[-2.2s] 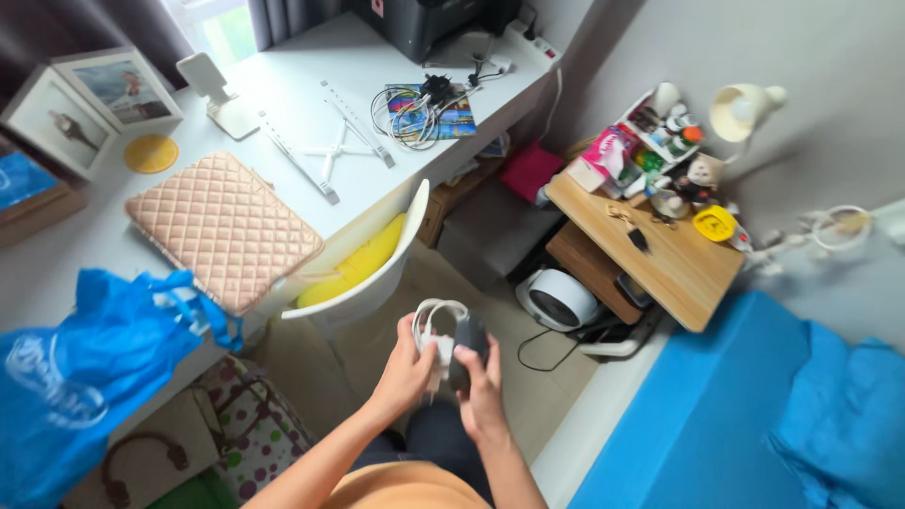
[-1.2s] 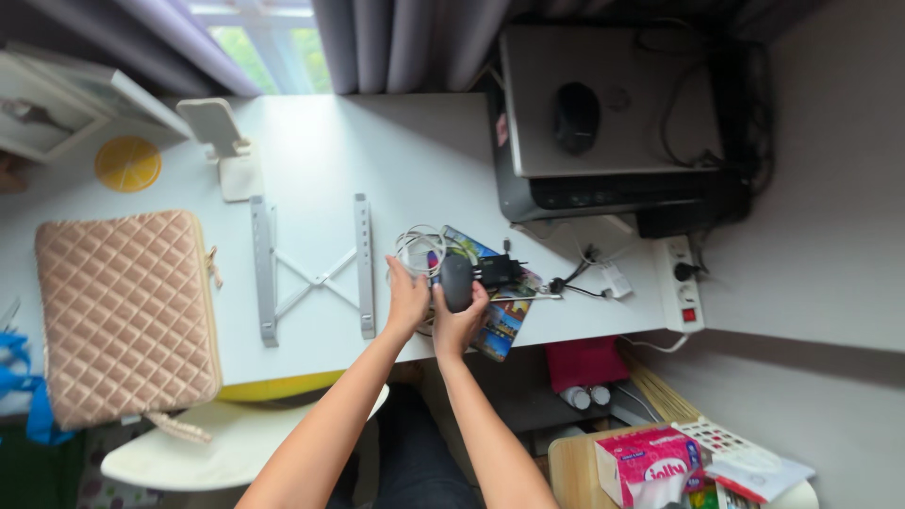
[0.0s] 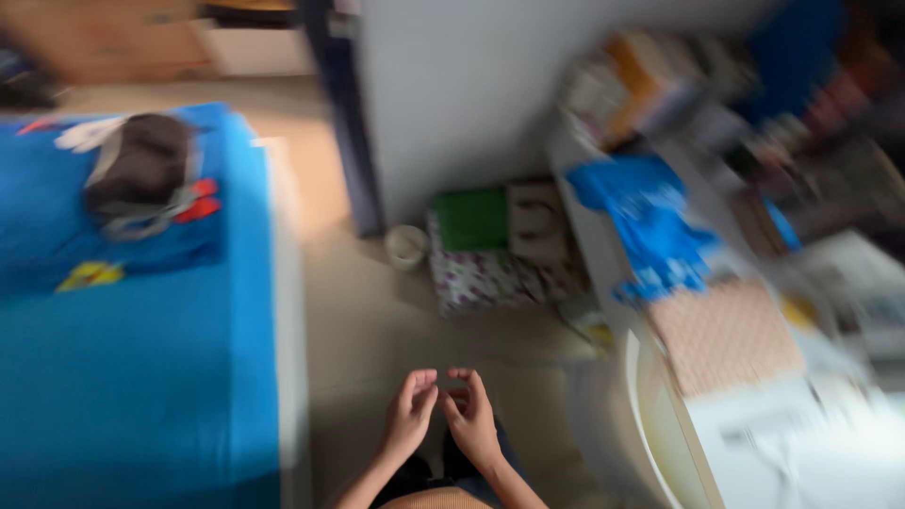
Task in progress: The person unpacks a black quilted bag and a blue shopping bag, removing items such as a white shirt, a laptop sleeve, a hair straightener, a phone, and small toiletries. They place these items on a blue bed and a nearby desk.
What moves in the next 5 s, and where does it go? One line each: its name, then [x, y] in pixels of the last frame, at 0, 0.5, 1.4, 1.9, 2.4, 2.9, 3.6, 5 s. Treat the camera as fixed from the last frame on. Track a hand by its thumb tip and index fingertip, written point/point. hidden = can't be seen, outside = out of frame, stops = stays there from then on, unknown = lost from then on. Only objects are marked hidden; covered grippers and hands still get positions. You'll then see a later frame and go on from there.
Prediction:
left hand: [435, 385]/[432, 373] [311, 293]/[307, 288] [141, 84]/[138, 87] outside outside outside outside outside
right hand: [443, 395]/[449, 374] [318, 273]/[316, 262] [150, 70]/[145, 63] outside outside outside outside outside

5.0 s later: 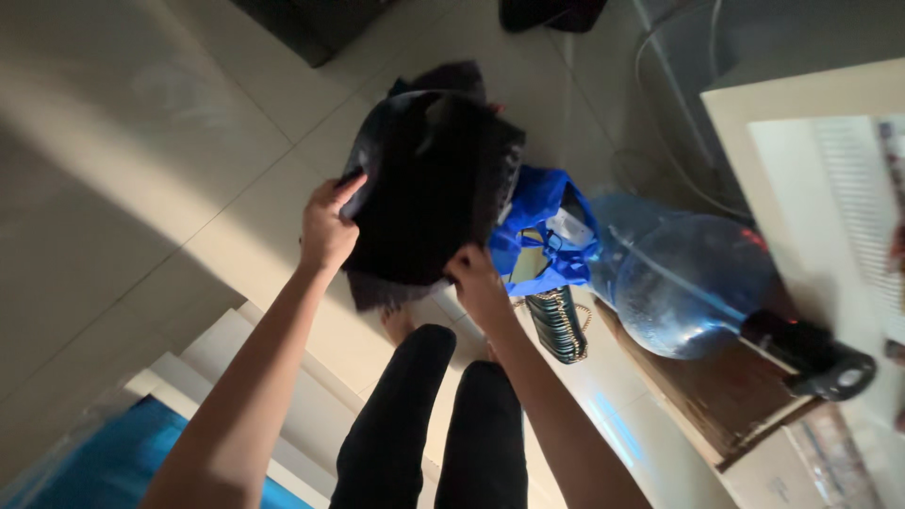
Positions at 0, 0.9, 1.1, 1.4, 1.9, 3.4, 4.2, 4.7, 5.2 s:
black quilted bag: [424, 191] outside outside outside outside outside outside outside outside
right hand: [462, 285]/[449, 268] outside unknown

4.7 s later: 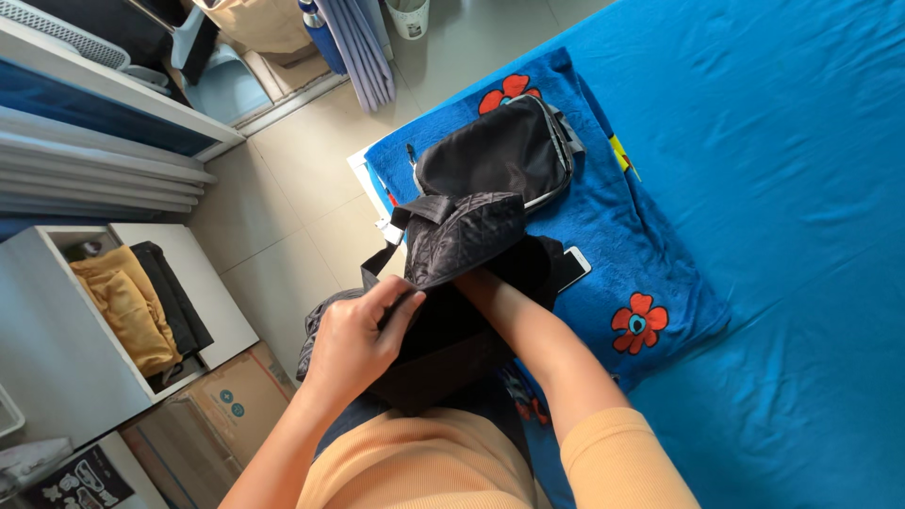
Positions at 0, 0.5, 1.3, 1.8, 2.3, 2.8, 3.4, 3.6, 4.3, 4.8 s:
black quilted bag: [438, 300] [434, 302] [484, 295] [519, 315] [488, 320] [491, 327] [486, 315] [485, 307] [498, 305] [501, 299]
pink packet with red sachet: hidden [471, 275] [606, 335] stops
silver pill blister pack: hidden hidden [588, 319] [635, 332] hidden hidden hidden hidden hidden hidden
left hand: [419, 298]/[408, 296] [384, 265]/[374, 265] [418, 268]/[408, 269] [472, 332]/[467, 326] [417, 280]/[409, 279] [443, 292]/[433, 285] [422, 274]/[416, 267] [427, 280]/[422, 272] [448, 278]/[441, 273] [448, 256]/[442, 249]
right hand: [423, 241]/[409, 231] [504, 300]/[475, 259] [562, 343]/[599, 309] [460, 261]/[450, 253] [449, 266]/[450, 263] [406, 305]/[397, 303] [393, 251]/[384, 252] [407, 258]/[398, 258] [426, 297]/[419, 290] [481, 342]/[479, 299]

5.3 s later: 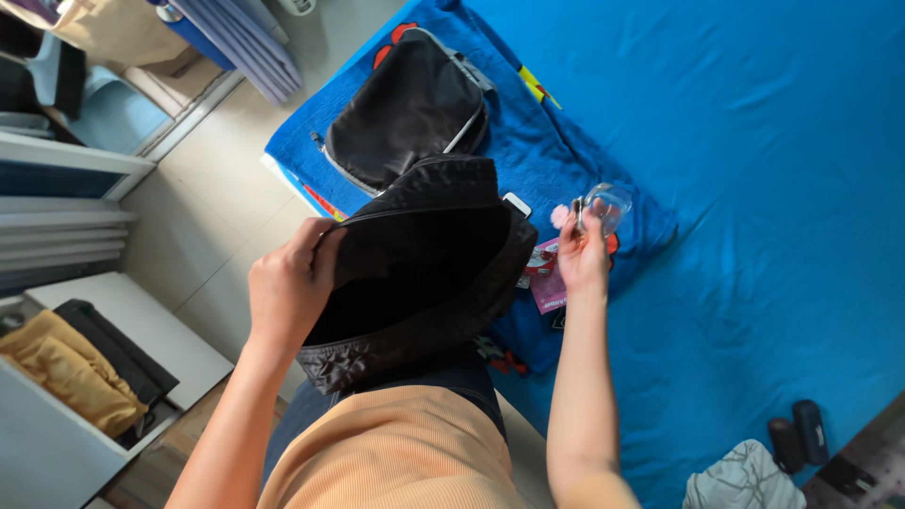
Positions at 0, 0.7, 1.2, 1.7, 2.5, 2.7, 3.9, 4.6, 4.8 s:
black quilted bag: [417, 271] [423, 273] [432, 271] [426, 272] [424, 269] [414, 268] [346, 279] [138, 443] [108, 490]
clear glass perfume bottle: [602, 208] [584, 229] [583, 239] stops
blue and white contact lens case: hidden hidden hidden hidden [404, 292] [515, 269] [534, 215] stops
left hand: [340, 230]/[333, 229] [348, 239]/[339, 237] [393, 267]/[384, 263] [367, 272]/[359, 267] [351, 249]/[342, 245] [349, 246]/[337, 241] [207, 283]/[216, 231] outside outside
right hand: [590, 216]/[594, 207] [585, 214]/[587, 212] [359, 287]/[349, 281] [338, 281]/[340, 277] [388, 304]/[388, 304] [529, 218]/[516, 234] [400, 369]/[388, 358] outside outside

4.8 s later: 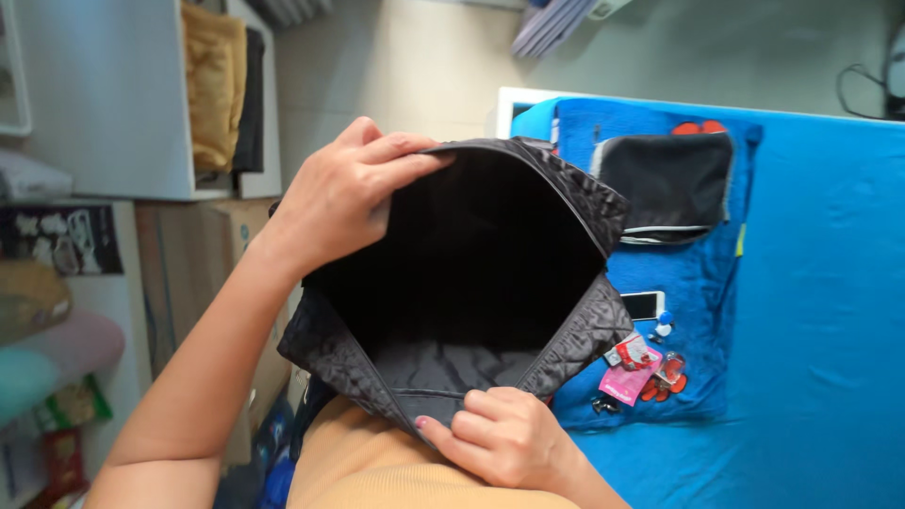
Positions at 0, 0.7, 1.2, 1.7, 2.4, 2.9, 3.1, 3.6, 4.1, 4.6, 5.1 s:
black quilted bag: [452, 283] [381, 265] [395, 157] [659, 98] [635, 122] stops
pink packet with red sachet: [629, 372] [629, 372] [629, 372] [629, 372] [629, 372] [646, 373] [645, 372] [633, 368] [672, 371] [762, 275] [781, 254]
silver pill blister pack: [616, 339] [616, 339] [616, 339] [616, 339] [616, 339] [649, 345] [656, 343] [657, 379] [741, 332] [838, 277] outside
left hand: [378, 185]/[436, 160] [358, 349]/[372, 313] [558, 197]/[567, 196] [681, 257]/[731, 230] [573, 250]/[603, 231] [605, 316]/[621, 299] [578, 327]/[571, 306] [575, 328]/[575, 315] [683, 325]/[684, 303] [757, 273]/[752, 264] [731, 207]/[761, 185]
right hand: [452, 443]/[424, 420] [401, 324]/[392, 310] [532, 222]/[550, 199] [713, 224]/[710, 218] [633, 357]/[632, 378] [642, 350]/[650, 358] [620, 346]/[642, 351] [619, 365]/[614, 355] [660, 377]/[657, 379] [758, 282]/[754, 297] [770, 262]/[771, 269]

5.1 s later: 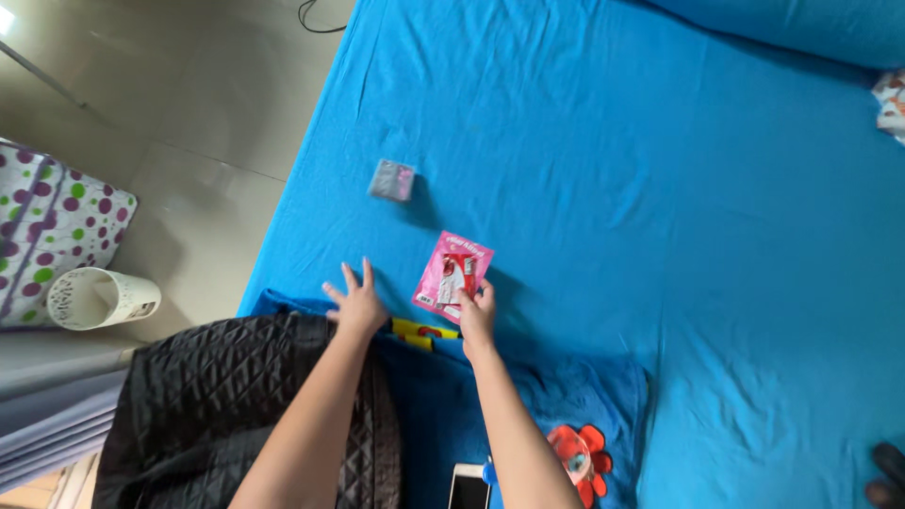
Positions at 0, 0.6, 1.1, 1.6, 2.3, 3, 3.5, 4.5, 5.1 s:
pink packet with red sachet: [452, 277] [392, 181] [389, 193] stops
clear glass perfume bottle: [568, 452] [568, 452] [568, 452] [565, 452] outside outside stops
blue and white contact lens case: [489, 474] [489, 474] [489, 474] [489, 474] outside outside outside outside outside
small black battery: [501, 450] [501, 450] [501, 450] [501, 450] [501, 450] [501, 450] [501, 450] [497, 444] [439, 268]
small black battery: [522, 480] [522, 480] [522, 480] [522, 480] [522, 480] [522, 480] [522, 480] [521, 454] [450, 282]
left hand: [384, 308]/[366, 264] [369, 309]/[369, 271] [367, 306]/[364, 264] [505, 474]/[507, 447] outside outside outside outside outside
right hand: [462, 289]/[474, 276] [408, 207]/[436, 194] [459, 464]/[461, 451] [571, 463]/[595, 467] outside outside outside [485, 442]/[499, 427] [465, 326]/[487, 302]

